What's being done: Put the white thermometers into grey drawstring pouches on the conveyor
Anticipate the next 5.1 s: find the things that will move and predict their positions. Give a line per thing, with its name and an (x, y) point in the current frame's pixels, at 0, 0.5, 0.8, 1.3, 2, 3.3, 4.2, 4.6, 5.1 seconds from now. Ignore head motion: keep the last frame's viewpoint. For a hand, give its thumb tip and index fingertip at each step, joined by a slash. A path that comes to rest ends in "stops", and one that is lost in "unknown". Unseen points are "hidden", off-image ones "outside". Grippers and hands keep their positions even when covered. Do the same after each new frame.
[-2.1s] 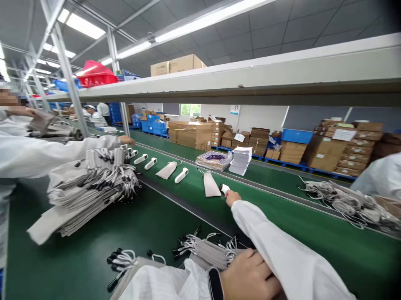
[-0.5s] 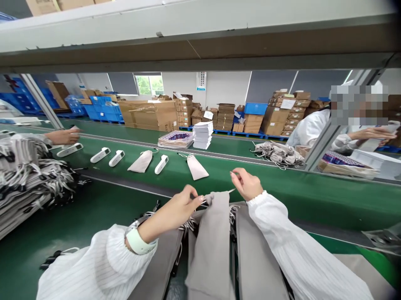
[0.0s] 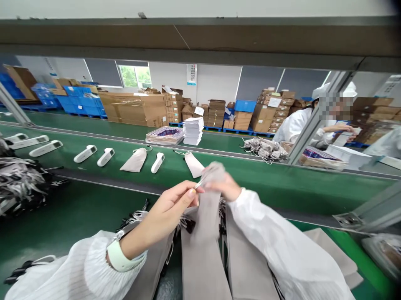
white thermometer: (157, 163) (157, 163) (157, 163) (157, 163) (215, 163) hidden hidden hidden hidden
white thermometer: (105, 157) (105, 157) (105, 157) (105, 157) (105, 157) (105, 157) (105, 157) (105, 157) (206, 154)
grey drawstring pouch: (209, 204) (249, 182) (249, 182) (312, 183) stops
grey drawstring pouch: (202, 271) (202, 271) (202, 271) (194, 242) (200, 234) (207, 200) (226, 178) (274, 187) (274, 187)
left hand: (197, 190)/(203, 192) (192, 210)/(203, 208) (185, 214)/(196, 215) (192, 218)/(197, 223) (205, 209)/(204, 218) (201, 194)/(203, 206) (192, 216)/(201, 221) (186, 218)/(201, 218) (188, 215)/(194, 221)
right hand: (210, 181)/(209, 172) (247, 177)/(254, 174) (248, 178)/(254, 168) (180, 174)/(181, 169) (212, 168)/(220, 148) (209, 193)/(205, 182) (239, 166)/(238, 159) (172, 179)/(173, 170) (211, 167)/(220, 151)

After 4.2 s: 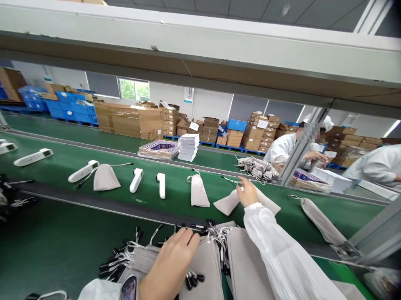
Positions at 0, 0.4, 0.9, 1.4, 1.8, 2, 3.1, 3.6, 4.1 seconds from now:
white thermometer: (161, 185) (161, 185) (213, 180) (207, 218) hidden hidden hidden hidden hidden
white thermometer: (136, 180) (136, 180) (136, 180) (136, 180) (136, 180) (136, 180) (190, 187) (211, 205) hidden
grey drawstring pouch: (228, 203) (285, 220) stops
grey drawstring pouch: (204, 271) (203, 272) (203, 273) (206, 277) (217, 293) (224, 290) (364, 227) stops
left hand: (188, 248)/(198, 255) (181, 252)/(198, 250) (184, 247)/(190, 255) (200, 230)/(199, 239) (202, 238)/(191, 254) (202, 233)/(190, 262) (185, 249)/(193, 256) (202, 246)/(197, 259) (198, 225)/(197, 229)
right hand: (237, 187)/(235, 178) (165, 198)/(167, 188) (209, 188)/(218, 170) (211, 199)/(203, 208) (218, 198)/(216, 206) (229, 187)/(224, 197) (188, 196)/(190, 184) (209, 203)/(216, 175) (198, 210)/(202, 231)

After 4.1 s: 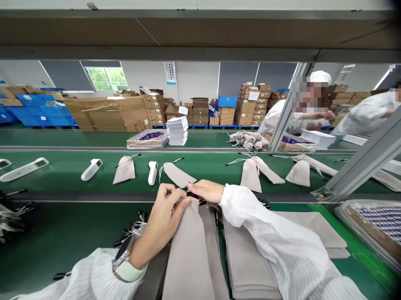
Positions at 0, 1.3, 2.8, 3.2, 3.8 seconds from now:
grey drawstring pouch: (188, 250) (234, 175) (281, 172) stops
grey drawstring pouch: hidden (207, 251) (190, 228) (199, 229) (216, 174)
left hand: (186, 198)/(187, 201) (188, 215)/(193, 220) (180, 191)/(177, 194) (177, 202)/(177, 215) (190, 211)/(193, 205)
right hand: (184, 186)/(193, 203) (234, 171)/(238, 161) unknown

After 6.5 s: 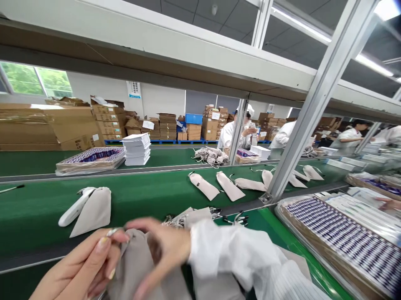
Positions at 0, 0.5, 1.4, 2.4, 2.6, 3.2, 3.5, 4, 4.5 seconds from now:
white thermometer: (75, 208) (75, 208) (75, 208) (101, 210) (97, 216) (114, 217) (71, 267) hidden hidden
grey drawstring pouch: (135, 265) (184, 191) (240, 191) stops
grey drawstring pouch: hidden (152, 265) outside outside outside (139, 298) outside outside outside
right hand: (137, 267)/(117, 242) (183, 188)/(193, 172) (154, 250)/(153, 242) (131, 199)/(135, 191) (144, 204)/(151, 182) (145, 200)/(150, 182) (143, 203)/(139, 228) (148, 202)/(146, 213) (128, 282)/(118, 259)

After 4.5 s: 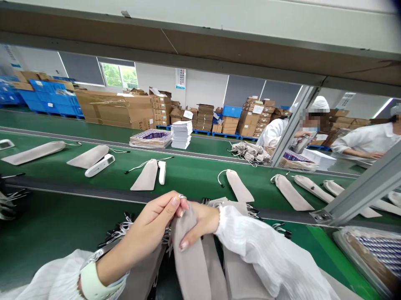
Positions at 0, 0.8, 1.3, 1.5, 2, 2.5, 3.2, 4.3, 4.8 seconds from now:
white thermometer: (162, 172) (162, 172) (186, 174) (201, 169) (206, 180) hidden hidden hidden hidden
white thermometer: (100, 165) (100, 165) (100, 165) (100, 165) (100, 165) (100, 165) (100, 165) (178, 169) (200, 171)
grey drawstring pouch: (190, 254) (214, 177) (305, 196) stops
grey drawstring pouch: hidden (196, 255) (198, 252) (197, 253) (195, 256) (188, 253) (204, 247) (303, 194) (303, 194)
grey drawstring pouch: hidden hidden hidden hidden hidden hidden hidden (196, 261) (187, 268)
left hand: (181, 196)/(185, 213) (187, 220)/(195, 220) (184, 218)/(189, 220) (188, 215)/(188, 222) (194, 211)/(188, 215) (189, 204)/(183, 210) (183, 197)/(189, 209) (189, 223)/(192, 226) (192, 215)/(195, 222)
right hand: (189, 233)/(178, 214) (202, 181)/(203, 172) (188, 176)/(186, 173) (197, 175)/(203, 160) (196, 185)/(205, 160) (191, 183)/(187, 210) (191, 215)/(183, 191) (173, 183)/(176, 177) (200, 175)/(204, 158)

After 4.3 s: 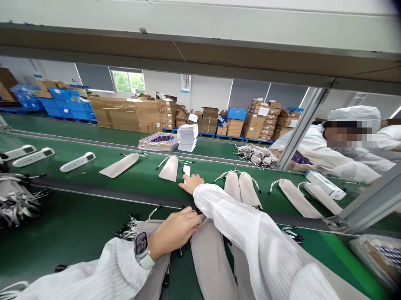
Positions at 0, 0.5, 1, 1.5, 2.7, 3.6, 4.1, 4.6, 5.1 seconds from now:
white thermometer: (187, 172) (210, 174) hidden hidden hidden hidden hidden hidden hidden
white thermometer: (78, 162) (78, 162) (78, 162) (78, 162) (78, 162) (78, 162) (78, 162) (78, 162) (152, 169)
grey drawstring pouch: (212, 262) (206, 267) (196, 257) (195, 250) hidden (260, 192) stops
grey drawstring pouch: hidden hidden hidden hidden (196, 259) (206, 264) (209, 257) stops
left hand: (199, 226)/(201, 230) (202, 219)/(204, 226) (196, 208)/(197, 213) (193, 202)/(194, 206) (199, 221)/(202, 209) (194, 222)/(201, 214) (192, 221)/(197, 221) (199, 214)/(195, 224) unknown
right hand: (181, 187)/(184, 181) (208, 178)/(212, 162) (203, 187)/(201, 206) (197, 196)/(191, 212) unknown

